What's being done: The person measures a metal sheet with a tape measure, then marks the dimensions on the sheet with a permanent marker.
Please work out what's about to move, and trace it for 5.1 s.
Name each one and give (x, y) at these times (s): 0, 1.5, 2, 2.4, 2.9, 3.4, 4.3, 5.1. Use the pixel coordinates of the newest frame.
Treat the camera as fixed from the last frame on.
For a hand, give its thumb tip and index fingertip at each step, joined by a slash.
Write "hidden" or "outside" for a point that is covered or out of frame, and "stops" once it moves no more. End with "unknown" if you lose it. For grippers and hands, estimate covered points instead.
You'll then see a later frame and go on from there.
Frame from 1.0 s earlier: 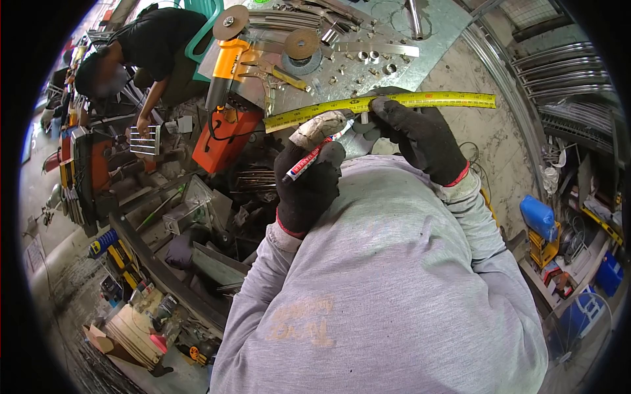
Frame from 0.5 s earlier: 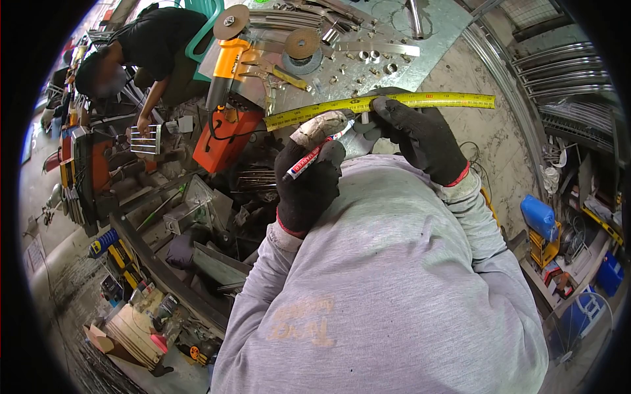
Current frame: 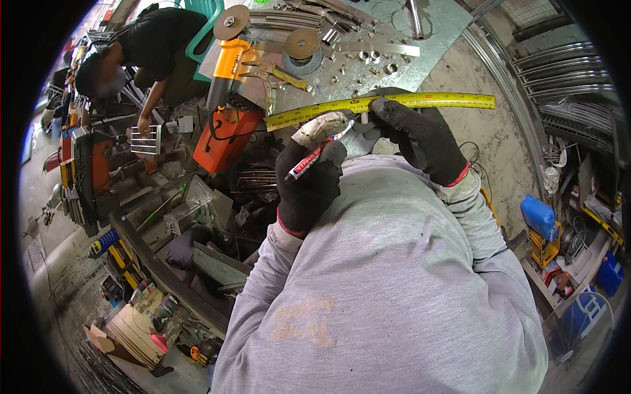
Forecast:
yellow measuring tape strip: (381, 101) (381, 98) (382, 97) (383, 99) (384, 99) (385, 99) (382, 98) (378, 61)
red and white permanent marker: (318, 153) (323, 152) (325, 150) (327, 150) (328, 151) (328, 151) (284, 125) (293, 121)
short shiny metal tube: (365, 116) (363, 114) (363, 113) (363, 113) (364, 115) (364, 114) (366, 112) (381, 89)
left hand: (327, 145)/(333, 120) (337, 140)/(340, 115) (340, 143)/(341, 115) (345, 142)/(345, 115) (343, 142)/(345, 114) (348, 143)/(347, 117) (294, 114)/(289, 91) (311, 119)/(316, 116)
right hand: (381, 116)/(370, 104) (383, 104)/(366, 104) (382, 105)/(365, 103) (383, 118)/(366, 101) (379, 113)/(367, 103) (382, 119)/(365, 101) (382, 113)/(370, 104) (391, 102)/(381, 89)

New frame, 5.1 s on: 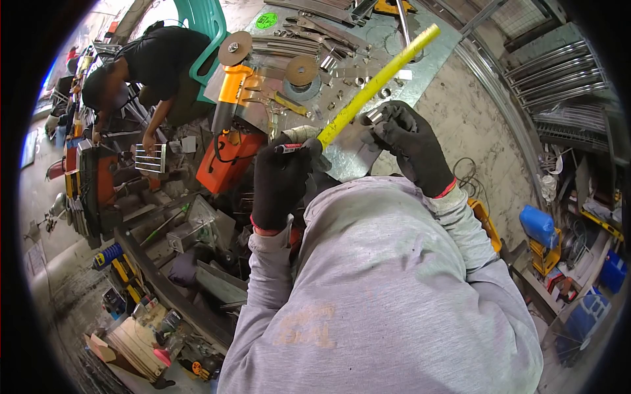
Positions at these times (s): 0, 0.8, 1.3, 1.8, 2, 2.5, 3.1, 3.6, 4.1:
yellow measuring tape strip: (371, 90) (391, 120) stops
red and white permanent marker: (295, 148) (304, 156) (305, 155) (303, 156) (301, 158) (303, 158) (304, 161) (302, 156) (300, 155)
left hand: (311, 146)/(315, 143) (319, 159)/(322, 155) (322, 158)/(322, 157) (320, 159)/(322, 156) (320, 159)/(320, 155) (321, 160)/(322, 157) (322, 162)/(324, 156) (319, 157)/(322, 152) (320, 157)/(319, 155)

